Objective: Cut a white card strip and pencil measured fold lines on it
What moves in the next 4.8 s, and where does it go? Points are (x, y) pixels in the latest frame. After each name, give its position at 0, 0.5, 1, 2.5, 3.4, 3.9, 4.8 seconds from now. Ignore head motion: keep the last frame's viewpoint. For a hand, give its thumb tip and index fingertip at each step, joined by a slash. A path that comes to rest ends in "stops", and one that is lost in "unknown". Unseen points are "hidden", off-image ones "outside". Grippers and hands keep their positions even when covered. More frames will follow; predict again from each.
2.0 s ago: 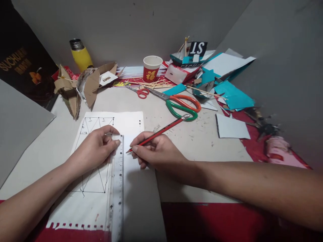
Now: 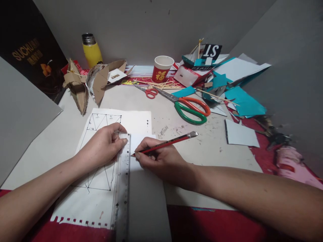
red pencil: (164, 144) (165, 147) (166, 146) (171, 124) (188, 139) (187, 137) (186, 136)
clear plastic ruler: (123, 186) (123, 186) (124, 186) (123, 187) (138, 183) (139, 180) (142, 180)
left hand: (128, 140)/(127, 137) (129, 140)/(128, 137) (128, 140)/(127, 137) (127, 141)/(127, 137) (140, 140)/(138, 136) (135, 141)/(135, 138) (133, 136)/(132, 139)
right hand: (137, 155)/(140, 159) (138, 156)/(140, 161) (137, 156)/(139, 161) (146, 134)/(150, 139) (163, 145)/(165, 151) (163, 143)/(165, 147) (162, 143)/(165, 147)

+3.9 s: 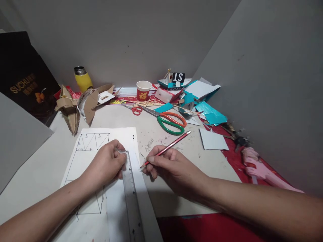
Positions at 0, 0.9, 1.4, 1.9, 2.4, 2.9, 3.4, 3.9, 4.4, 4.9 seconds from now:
red pencil: (165, 149) (165, 149) (165, 150) (166, 149) (169, 148) (162, 149) (163, 154) stops
left hand: (125, 157)/(125, 154) (123, 153)/(123, 155) stops
right hand: (147, 157)/(150, 160) (146, 157)/(151, 160) (147, 157)/(151, 161) (147, 157)/(152, 161) (146, 159)/(150, 159) (140, 164)/(144, 162) (140, 167)/(144, 168) stops

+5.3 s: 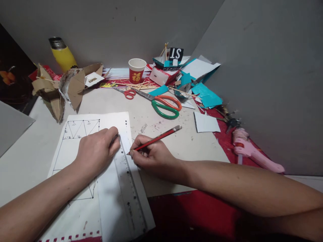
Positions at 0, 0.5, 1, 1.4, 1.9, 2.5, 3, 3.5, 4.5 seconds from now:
red pencil: (154, 141) (154, 140) (158, 137) (179, 141) (159, 163) (162, 173) (163, 171) (164, 169) (166, 171)
clear plastic ruler: (127, 182) (128, 183) (128, 183) (115, 171) (116, 137) (116, 166) (120, 166) (120, 164) (122, 163)
left hand: (114, 141)/(113, 143) (114, 140)/(114, 143) (114, 140)/(115, 142) (102, 127)/(106, 125) (85, 114)/(85, 116) (125, 201)/(118, 174) (129, 209)/(121, 178) (132, 206)/(124, 177) (135, 211)/(128, 179)
right hand: (132, 154)/(136, 156) (132, 153)/(136, 156) (132, 151)/(136, 153) (141, 133)/(134, 134) (133, 154)/(128, 139) (141, 166)/(126, 159) (146, 165)/(131, 157) (148, 161)/(134, 156) (151, 163)/(136, 157)

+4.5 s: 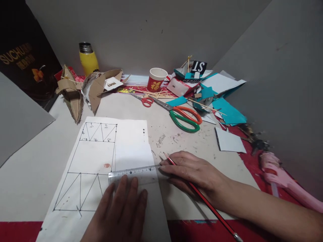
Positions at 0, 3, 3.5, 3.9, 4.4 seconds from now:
red pencil: (198, 194) (226, 192) (173, 166) (174, 164) (175, 164)
clear plastic ruler: (140, 175) (144, 180) stops
white card strip: (144, 188) (149, 194) stops
left hand: (152, 235)/(144, 194) (154, 239)/(147, 200) outside/(148, 199) (152, 239)/(146, 197) outside/(147, 196)
right hand: (174, 180)/(160, 171) (179, 168)/(169, 155) (152, 160)/(147, 149) stops

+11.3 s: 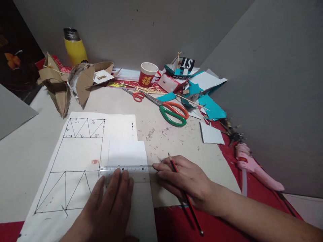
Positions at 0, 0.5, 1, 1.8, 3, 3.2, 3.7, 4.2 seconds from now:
red pencil: (185, 192) (184, 191) (183, 191) (183, 190) (185, 192) (188, 198) (214, 173) (147, 155)
right hand: (165, 181)/(159, 176) (166, 182)/(158, 177) (168, 181)/(157, 176) (166, 179)/(156, 176) (164, 180)/(156, 176) (165, 183)/(153, 179) (178, 164)/(142, 164) (121, 165)/(121, 167)

